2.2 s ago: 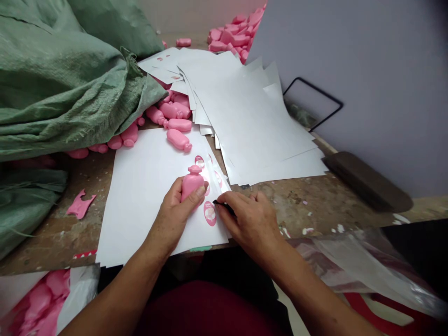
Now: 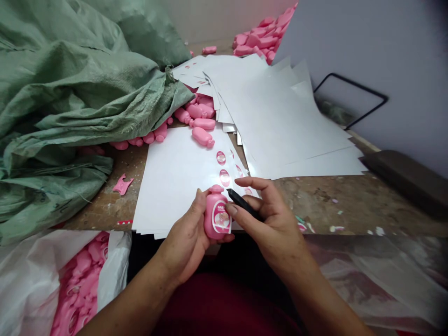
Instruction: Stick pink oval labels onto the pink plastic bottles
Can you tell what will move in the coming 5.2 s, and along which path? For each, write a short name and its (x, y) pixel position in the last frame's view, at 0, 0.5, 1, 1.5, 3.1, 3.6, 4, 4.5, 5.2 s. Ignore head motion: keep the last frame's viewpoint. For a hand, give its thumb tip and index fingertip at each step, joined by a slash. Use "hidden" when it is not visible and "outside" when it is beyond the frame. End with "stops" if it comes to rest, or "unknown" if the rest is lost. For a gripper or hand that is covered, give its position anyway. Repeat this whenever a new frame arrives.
pink plastic bottle: (136, 142) (136, 142) (136, 142) (136, 142) hidden (215, 202) (218, 202) (221, 203) (208, 172)
black craft knife: (242, 203) (241, 203) (240, 203) (239, 202) (251, 192) (246, 177) (244, 178) (242, 177) (241, 204)
left hand: (200, 187)/(224, 190) (201, 188)/(224, 189) (223, 205)/(223, 187) (235, 227)/(223, 193) (145, 139)/(148, 141) (210, 200)/(220, 194) (209, 199)/(230, 188) (208, 198)/(229, 188) (219, 169)/(215, 172)
right hand: (227, 204)/(236, 185) (225, 203)/(233, 183) (227, 202)/(227, 185) (218, 206)/(227, 198) (242, 188)/(237, 187) (239, 173)/(235, 172) (239, 173)/(235, 177) (237, 173)/(234, 177) (228, 204)/(221, 188)

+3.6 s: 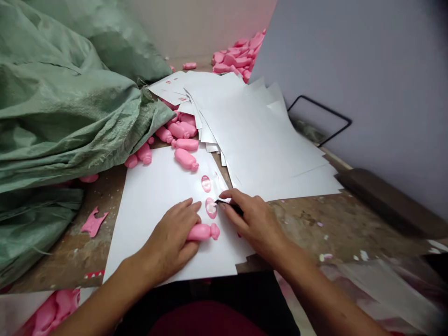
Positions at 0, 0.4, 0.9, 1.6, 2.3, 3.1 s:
pink plastic bottle: (202, 232) (204, 227) (204, 227) (189, 198) (181, 294) (184, 297)
black craft knife: (231, 206) (230, 206) (227, 205) (227, 243) (228, 258) (221, 263)
pink oval label: (211, 208) (211, 208) (211, 208) (203, 219) (199, 290) (191, 293)
left hand: (194, 238)/(205, 228) (194, 234)/(215, 217) (193, 232)/(215, 217) (201, 204)/(198, 204) (179, 239)/(198, 235) (177, 242)/(202, 235)
right hand: (224, 202)/(220, 200) (223, 202)/(221, 205) (221, 202)/(219, 206) (214, 244)/(205, 222) (204, 263)/(215, 245) (199, 266)/(207, 254)

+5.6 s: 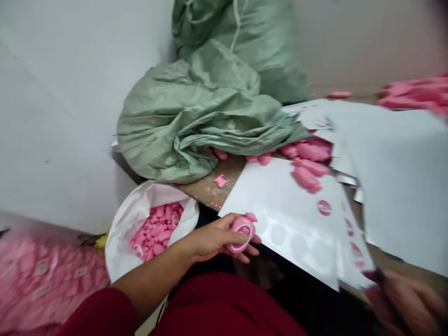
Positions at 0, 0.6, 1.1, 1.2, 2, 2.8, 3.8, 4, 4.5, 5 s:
pink plastic bottle: (252, 158) (252, 158) (250, 152) (247, 159) (312, 188) (305, 187) (338, 215) (345, 217) stops
black craft knife: hidden hidden (446, 259) (436, 251) (355, 208) (351, 210) (421, 222) (419, 222) (414, 220) (409, 220)
pink oval label: (324, 207) (324, 207) (324, 207) (324, 207) (324, 207) (326, 207) (364, 224) (364, 222) (361, 220) (360, 222)
left hand: (251, 236)/(252, 219) (258, 168)/(264, 162) (259, 154)/(257, 150) (257, 159)/(253, 153) (337, 189)/(330, 184) (329, 183)/(323, 179) (351, 186)/(369, 201) (356, 182)/(382, 201) (355, 185)/(376, 201) (382, 206)/(372, 200)

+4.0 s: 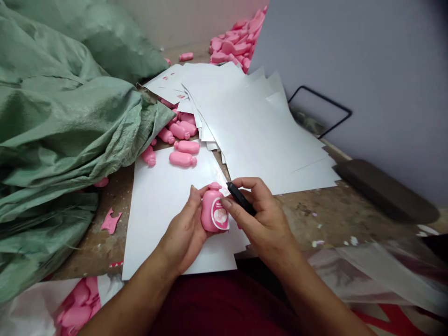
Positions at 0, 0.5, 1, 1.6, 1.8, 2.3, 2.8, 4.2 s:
black craft knife: (242, 199) (240, 197) (238, 197) (240, 198) (234, 201) (248, 198) (241, 207) (243, 214)
left hand: (197, 182)/(222, 185) (199, 184)/(221, 183) (221, 197)/(220, 182) (225, 203)/(219, 186) (223, 205)/(217, 185) (220, 202)/(216, 188) (221, 207)/(216, 187) (231, 212)/(226, 195)
right hand: (224, 199)/(228, 189) (224, 197)/(228, 189) (224, 196)/(225, 189) (227, 198)/(226, 192) (226, 200)/(220, 195) (231, 197)/(234, 199) (228, 205)/(227, 205) (231, 209)/(227, 212)

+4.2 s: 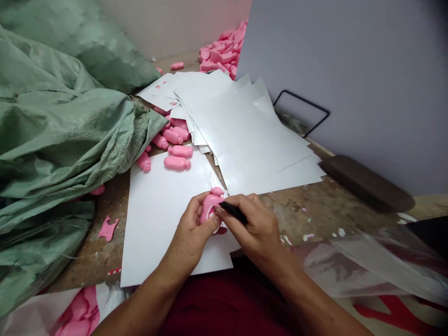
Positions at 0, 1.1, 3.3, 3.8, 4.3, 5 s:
pink plastic bottle: (177, 162) (177, 162) (177, 162) (208, 189) (184, 186) (184, 206)
black craft knife: (234, 212) (241, 195) hidden hidden hidden (222, 228)
pink oval label: (213, 214) (205, 209) hidden hidden hidden hidden
white label backing sheet: (173, 213) (173, 213) hidden hidden hidden (229, 143)
left hand: (222, 211)/(218, 195) (207, 205)/(209, 193) (149, 211)/(155, 204) (202, 195)/(210, 182) (189, 188)/(190, 178) (187, 205)/(186, 195)
right hand: (222, 208)/(219, 211) (225, 195)/(229, 194) unknown

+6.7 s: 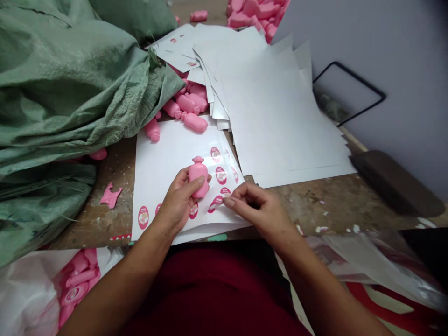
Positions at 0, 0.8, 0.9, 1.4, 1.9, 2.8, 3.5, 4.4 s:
pink plastic bottle: (198, 178) (211, 195) (211, 195) (212, 196) (212, 195) (211, 197) (127, 250) hidden
black craft knife: (251, 203) (249, 193) (249, 193) (248, 193) (249, 194) (244, 194) (249, 188) (237, 183)
pink oval label: (216, 203) (213, 200) (213, 200) (213, 199) (214, 201) (213, 198) (130, 251) hidden
left hand: (204, 177)/(200, 169) (193, 170)/(218, 174) (194, 171)/(218, 174) (202, 178)/(218, 174) (203, 180)/(216, 174) (225, 200)/(220, 180) (132, 258)/(145, 227) unknown
right hand: (222, 198)/(234, 207) (220, 191)/(225, 200) (220, 191)/(224, 199) (218, 191)/(225, 199) (220, 191)/(226, 200) (222, 189)/(225, 195) (226, 189)/(235, 182) (238, 183)/(230, 185)

